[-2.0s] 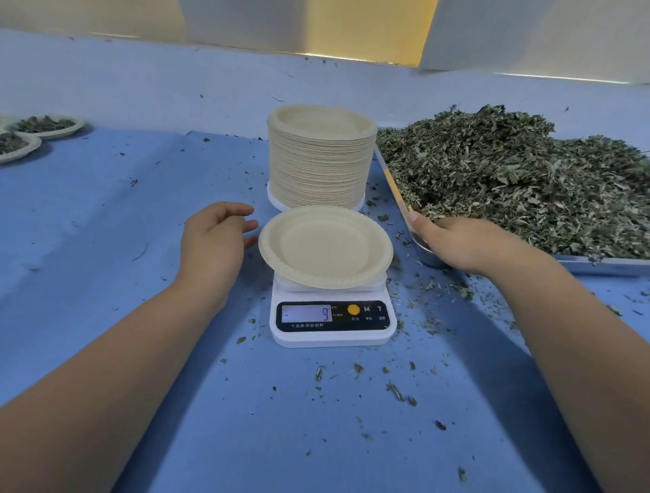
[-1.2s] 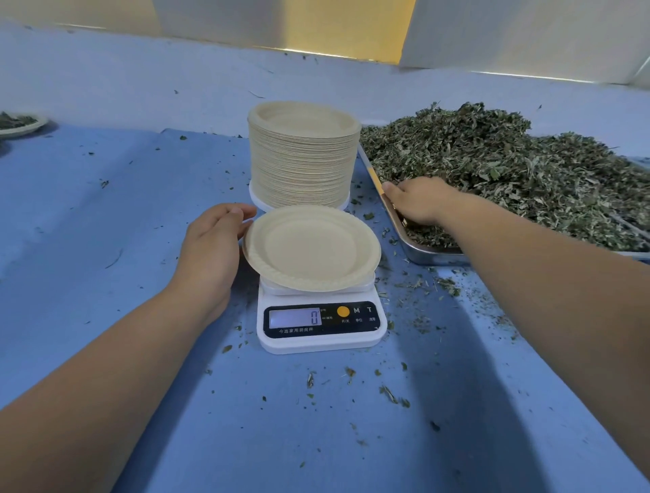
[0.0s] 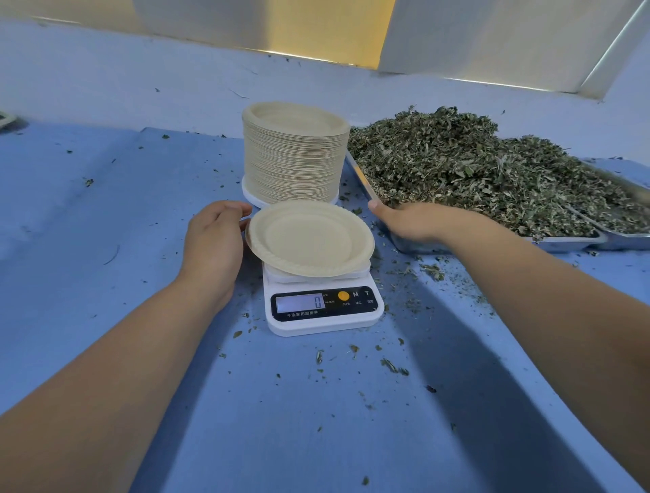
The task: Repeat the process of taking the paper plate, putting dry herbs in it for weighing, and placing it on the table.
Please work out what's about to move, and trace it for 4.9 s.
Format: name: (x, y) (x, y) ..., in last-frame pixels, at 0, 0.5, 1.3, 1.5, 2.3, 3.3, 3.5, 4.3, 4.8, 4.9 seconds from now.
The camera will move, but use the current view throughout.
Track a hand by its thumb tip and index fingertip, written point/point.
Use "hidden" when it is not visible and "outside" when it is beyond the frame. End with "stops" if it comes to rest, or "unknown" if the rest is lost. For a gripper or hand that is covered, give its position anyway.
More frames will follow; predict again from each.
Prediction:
handful of dried herbs: hidden (400, 209) (369, 143) (317, 192) (311, 239) stops
handful of dried herbs: hidden hidden hidden hidden hidden hidden (404, 214) (401, 215) (417, 195) (425, 182)
right hand: (371, 201)/(398, 216) (382, 200)/(407, 228) (366, 109)/(387, 143) (303, 154)/(314, 187) (421, 208)/(417, 203) (412, 226)/(425, 228) (415, 218)/(410, 211) (402, 221)/(396, 215) (410, 183)/(420, 201) (417, 175)/(422, 191)

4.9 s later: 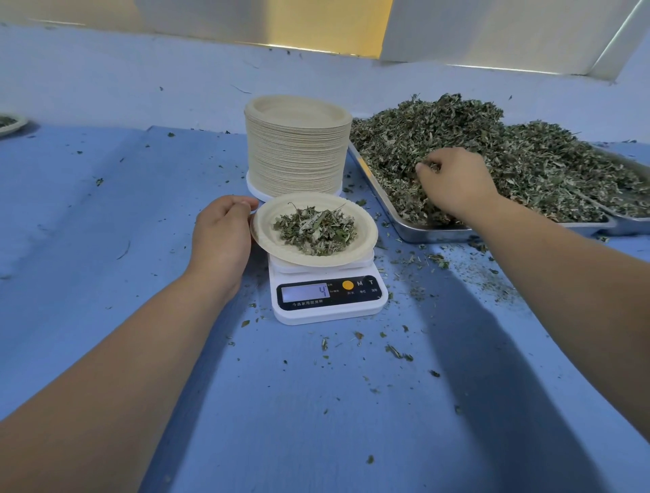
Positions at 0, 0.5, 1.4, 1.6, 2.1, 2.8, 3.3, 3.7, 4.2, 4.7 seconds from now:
beige paper plate: (314, 229) (314, 229) (314, 229) (314, 229) (314, 229) (314, 231) (144, 219) outside outside outside
handful of dried herbs: (429, 171) (370, 128) (302, 180) (299, 216) hidden hidden hidden hidden hidden hidden
left hand: (242, 209)/(262, 205) (243, 209)/(260, 205) (246, 206)/(267, 206) (247, 206)/(265, 204) (257, 208)/(268, 202) (259, 193)/(270, 190) (76, 195)/(98, 183) outside outside outside
right hand: (420, 164)/(426, 180) (357, 119)/(364, 142) (282, 171)/(274, 172) (287, 200)/(268, 191) (323, 194)/(316, 201) (358, 202)/(371, 231) (167, 261)/(197, 239) outside/(6, 264) outside outside

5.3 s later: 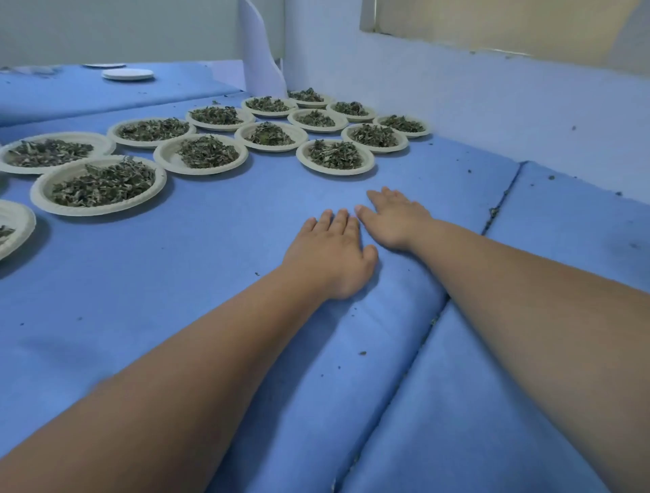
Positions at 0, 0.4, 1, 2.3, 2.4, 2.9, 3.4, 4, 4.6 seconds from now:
left hand: (369, 243)/(350, 211) (429, 288)/(408, 245) outside outside outside outside outside outside outside
right hand: (358, 206)/(372, 189) (435, 244)/(438, 224) outside outside outside outside outside outside outside

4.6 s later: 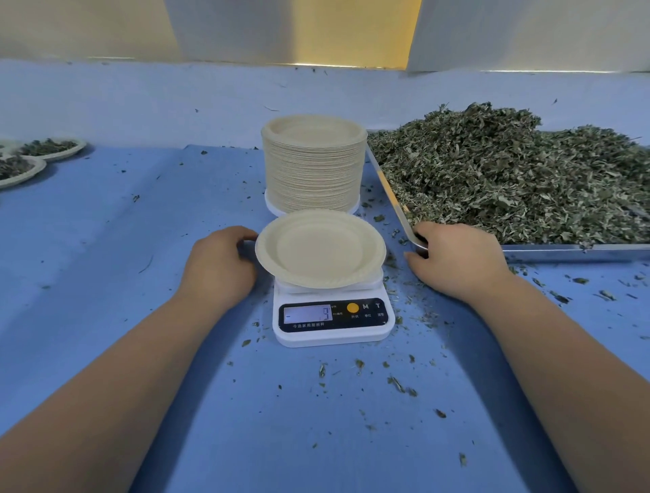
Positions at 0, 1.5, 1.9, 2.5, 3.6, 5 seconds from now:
handful of dried herbs: hidden hidden hidden hidden (422, 209) (437, 189)
left hand: (234, 250)/(259, 242) (256, 221)/(282, 223) (245, 191)/(254, 190) (252, 185)/(257, 181) (252, 200)/(260, 199) (240, 223)/(259, 217)
right hand: (409, 246)/(425, 247) (408, 246)/(410, 207) (403, 221)/(400, 205) (379, 161)/(383, 187) (410, 197)/(426, 212) (427, 172)/(433, 194)

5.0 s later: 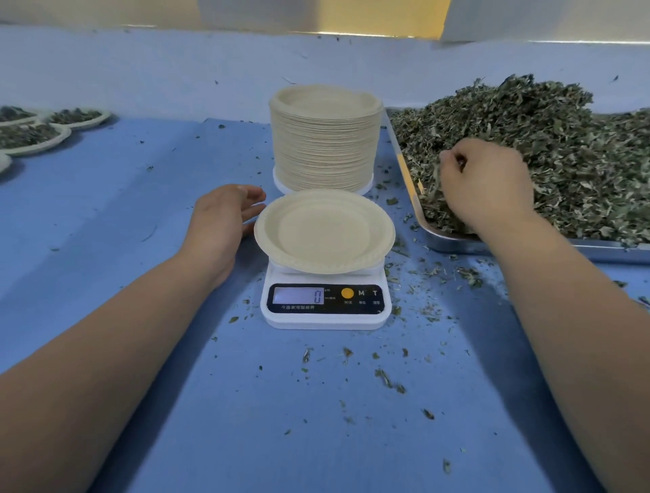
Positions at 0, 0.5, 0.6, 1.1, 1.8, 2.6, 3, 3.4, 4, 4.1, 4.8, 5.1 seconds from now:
handful of dried herbs: (454, 169) (294, 218) (305, 235) stops
pinch of dried herbs: hidden hidden hidden hidden hidden hidden hidden hidden (424, 198) (421, 183) (393, 145) (323, 204)
left hand: (242, 197)/(262, 192) (250, 199)/(269, 197) (248, 198)/(269, 197) (250, 196)/(269, 199) (252, 201)/(271, 202) stops
right hand: (448, 151)/(452, 176) (290, 185)/(293, 196) (287, 197)/(286, 192) (333, 170)/(323, 172) (338, 166)/(340, 187) (331, 167)/(332, 164) (364, 146)/(343, 155) (396, 208)/(438, 229) (424, 181)/(452, 204) (424, 170)/(452, 195) (373, 122)/(384, 160) (321, 173)/(325, 184)

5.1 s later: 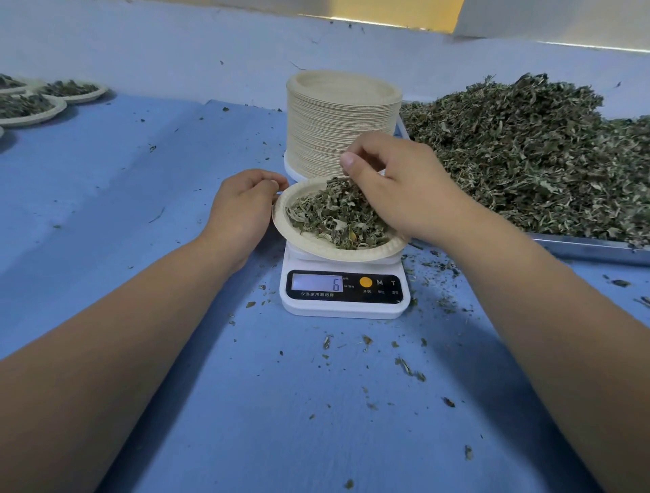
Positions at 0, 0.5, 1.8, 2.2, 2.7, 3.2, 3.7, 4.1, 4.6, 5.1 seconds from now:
beige paper plate: (342, 219) (342, 219) (344, 218) (339, 219) (257, 194) outside outside outside outside outside
left hand: (268, 189)/(289, 188) (268, 190)/(290, 188) (290, 170)/(300, 172) (300, 177)/(306, 184) (212, 150)/(226, 149) outside outside outside outside outside
right hand: (345, 159)/(346, 171) (344, 175)/(350, 195) (419, 177)/(415, 201) (392, 194)/(397, 212) (329, 188)/(325, 184) (103, 156)/(86, 152) outside outside outside outside

